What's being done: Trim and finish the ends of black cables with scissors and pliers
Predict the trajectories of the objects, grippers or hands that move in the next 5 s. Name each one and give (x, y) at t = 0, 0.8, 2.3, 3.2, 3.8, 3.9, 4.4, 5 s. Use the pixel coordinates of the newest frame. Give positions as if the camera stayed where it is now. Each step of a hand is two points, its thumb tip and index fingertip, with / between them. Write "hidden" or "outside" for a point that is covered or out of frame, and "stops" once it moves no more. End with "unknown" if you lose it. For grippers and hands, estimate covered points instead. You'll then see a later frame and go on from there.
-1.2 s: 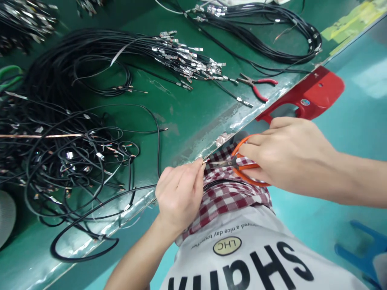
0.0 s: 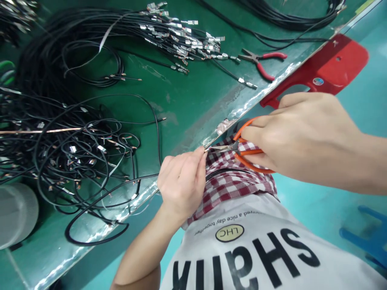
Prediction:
orange-handled scissors: (238, 147) (235, 148) (229, 125) (229, 123) (232, 121) (231, 120) (227, 118) (228, 123)
black cable: (91, 243) (94, 246) (115, 256) (130, 232) (134, 228) (135, 226) (133, 209) (134, 189)
left hand: (203, 160)/(204, 152) (204, 159)/(205, 151) (197, 157)/(197, 153) (202, 153)/(199, 151) (204, 153)/(202, 149) (205, 153)/(203, 149) (204, 152)/(205, 153) (195, 152)/(203, 157)
right hand: (241, 147)/(265, 148) (253, 140)/(264, 149) (206, 153)/(215, 139) (207, 151)/(217, 138) stops

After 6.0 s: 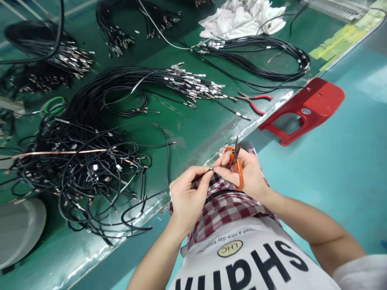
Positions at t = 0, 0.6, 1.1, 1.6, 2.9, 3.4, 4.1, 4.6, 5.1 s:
orange-handled scissors: (236, 162) (236, 156) (233, 157) (226, 164) (217, 171) (216, 170) (217, 170) (218, 170) (233, 171)
black cable: (130, 224) (157, 186) (159, 185) (159, 186) (158, 184) (159, 183) (160, 183) (159, 183) (153, 182)
left hand: (211, 173)/(211, 171) (211, 173)/(203, 158) (210, 174)/(205, 158) (209, 174)/(208, 160) (201, 175)/(203, 164) (202, 175)/(203, 165) (202, 175)/(203, 165) (202, 175)/(202, 165) (196, 172)/(194, 160)
right hand: (215, 174)/(224, 165) (215, 169)/(225, 160) (213, 169)/(222, 163) (216, 172)/(220, 167) (212, 177)/(218, 168) (216, 172)/(219, 169) (215, 174)/(219, 169) (214, 176)/(220, 170) (227, 187)/(234, 174)

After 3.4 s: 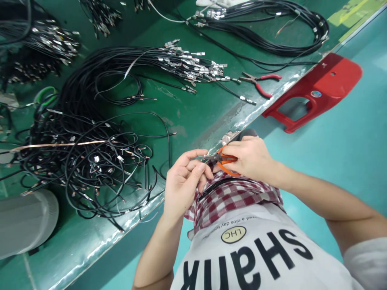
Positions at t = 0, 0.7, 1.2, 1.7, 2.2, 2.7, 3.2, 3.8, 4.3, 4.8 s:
orange-handled scissors: (220, 159) (220, 158) (221, 158) (238, 159) (211, 121) (208, 119) stops
black cable: (159, 173) (160, 173) (160, 173) (153, 172) (148, 180) (123, 265) (136, 251) (127, 262) (159, 226) (155, 232)
left hand: (205, 164)/(206, 154) (205, 164)/(206, 154) (205, 165)/(205, 154) (198, 161)/(195, 148) (200, 163)/(203, 160) (201, 164)/(202, 161) (207, 164)/(210, 159) (203, 165)/(204, 156) (209, 167)/(209, 155) (213, 163)/(215, 160)
right hand: (220, 160)/(222, 157) (219, 163)/(223, 157) (218, 164)/(224, 158) (231, 176)/(239, 163) (223, 127)/(218, 114) (207, 170)/(209, 157) (214, 158)/(213, 159) (211, 156)/(212, 155) (220, 151)/(219, 153) (226, 159)/(213, 153)

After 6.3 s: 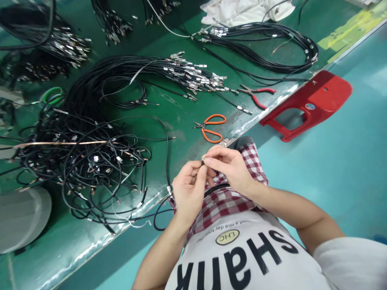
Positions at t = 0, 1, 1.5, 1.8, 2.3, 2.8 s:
left hand: (208, 167)/(207, 169) (205, 166)/(207, 161) (205, 163)/(204, 161) (207, 163)/(205, 163) (207, 166)/(205, 164) (209, 168)/(208, 166)
right hand: (207, 163)/(207, 162) (208, 165)/(212, 168) (213, 164)/(210, 161) (217, 171)/(209, 176) (216, 169)/(221, 161) (213, 167)/(219, 164)

